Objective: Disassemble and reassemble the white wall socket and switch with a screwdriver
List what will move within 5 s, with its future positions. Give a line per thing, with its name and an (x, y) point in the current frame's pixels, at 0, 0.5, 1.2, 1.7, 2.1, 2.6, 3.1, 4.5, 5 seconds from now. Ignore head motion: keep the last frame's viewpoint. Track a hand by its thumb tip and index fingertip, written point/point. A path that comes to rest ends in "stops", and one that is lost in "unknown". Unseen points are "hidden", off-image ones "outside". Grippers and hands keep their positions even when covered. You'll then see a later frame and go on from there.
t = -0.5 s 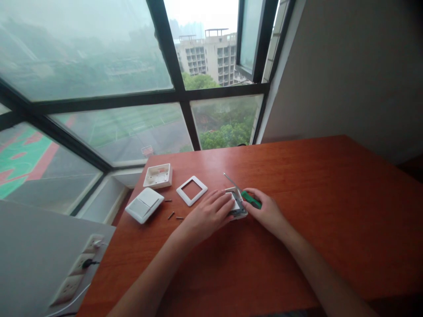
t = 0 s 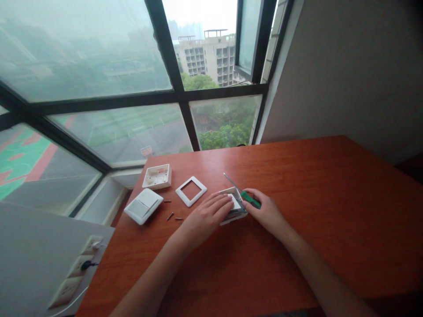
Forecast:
left hand: (225, 215)/(237, 205) (225, 215)/(240, 207) (228, 227)/(227, 193) (224, 225)/(226, 193) (227, 228)/(228, 198) (224, 225)/(228, 198) (224, 226)/(228, 200) (225, 225)/(228, 199) (207, 209)/(210, 196)

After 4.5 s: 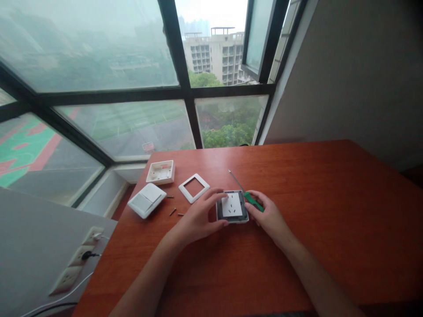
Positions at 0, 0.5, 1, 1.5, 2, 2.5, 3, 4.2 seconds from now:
green-handled screwdriver: (248, 196) (254, 193) (255, 193) (255, 193) (246, 206) (249, 204) (260, 189) (247, 188)
small metal screw: (173, 212) hidden hidden hidden hidden (239, 210) (247, 200) (241, 200)
left hand: (226, 223)/(231, 198) (209, 207)/(213, 193) (174, 222)/(178, 216) (173, 211)/(175, 213) (234, 217)/(236, 218) (239, 215)/(239, 218) (231, 222)/(227, 191) (230, 223)/(230, 196)
right hand: (246, 204)/(245, 194) (252, 198)/(251, 194) (255, 196)/(252, 197) (253, 198)/(252, 196) (237, 212)/(237, 214) (240, 211)/(242, 215) (250, 196)/(254, 201) (242, 197)/(245, 201)

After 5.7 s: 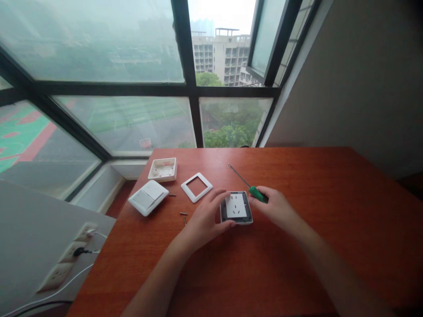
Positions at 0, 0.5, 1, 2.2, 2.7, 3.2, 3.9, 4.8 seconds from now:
green-handled screwdriver: (253, 190) (292, 177) (278, 190) (261, 184) (261, 184) (260, 184) (261, 189) (259, 186)
right hand: (249, 198)/(251, 202) (302, 185)/(293, 173) (279, 183)/(285, 182) (254, 170)/(263, 171) (253, 170)/(264, 170) (254, 171)/(262, 165) (267, 183)/(257, 177) (259, 178)/(257, 171)

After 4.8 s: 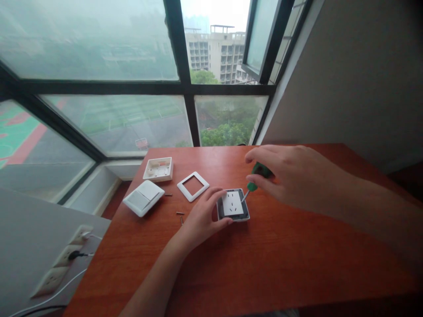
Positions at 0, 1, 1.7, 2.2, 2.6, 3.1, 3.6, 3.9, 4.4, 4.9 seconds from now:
right hand: (254, 176)/(252, 169) (259, 171)/(252, 164) (256, 180)/(254, 168) (259, 179)/(249, 166) (257, 177)/(248, 164) (247, 170)/(252, 158) (250, 169)/(255, 158) (246, 170)/(254, 157) (250, 169)/(260, 158) (256, 175)/(246, 159)

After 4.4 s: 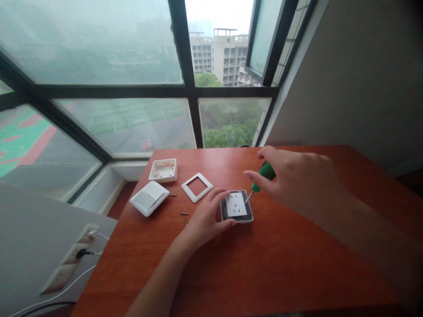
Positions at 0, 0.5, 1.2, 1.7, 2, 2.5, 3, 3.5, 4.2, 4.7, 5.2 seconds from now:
left hand: (235, 221)/(235, 196) (235, 222)/(235, 196) (235, 222)/(235, 196) (234, 222)/(234, 196) (234, 222)/(234, 196) (234, 222)/(234, 196) (234, 222)/(234, 195) (234, 221)/(234, 196) (182, 224)/(188, 209) (193, 215)/(196, 210) (170, 200)/(174, 203)
right hand: (254, 170)/(264, 159) (260, 176)/(250, 161) (251, 169)/(257, 165) (249, 166)/(259, 159) (258, 172)/(250, 162) (258, 173)/(250, 163) (263, 179)/(253, 167) (251, 170)/(269, 170) (267, 190)/(257, 187) (264, 194)/(256, 193) (264, 194)/(256, 193)

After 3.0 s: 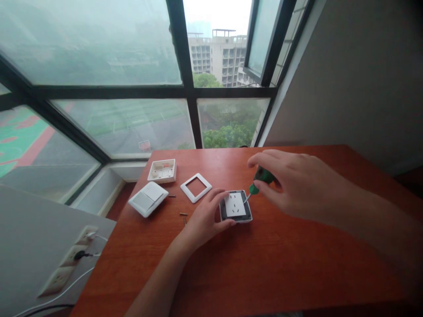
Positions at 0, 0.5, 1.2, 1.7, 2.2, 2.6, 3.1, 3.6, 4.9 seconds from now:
small metal screw: (172, 196) (172, 196) (172, 196) (172, 196) (174, 195) (180, 196) (220, 195) (225, 200) (225, 204)
left hand: (233, 223)/(232, 195) (233, 222)/(233, 196) (181, 225)/(187, 210) (192, 216)/(195, 210) (169, 201)/(173, 204) (177, 201)/(181, 201) (217, 203)/(221, 201) (221, 205)/(225, 204) (221, 206)/(226, 207)
right hand: (261, 179)/(251, 167) (249, 171)/(267, 170) (266, 190)/(256, 187) (263, 194)/(254, 193) stops

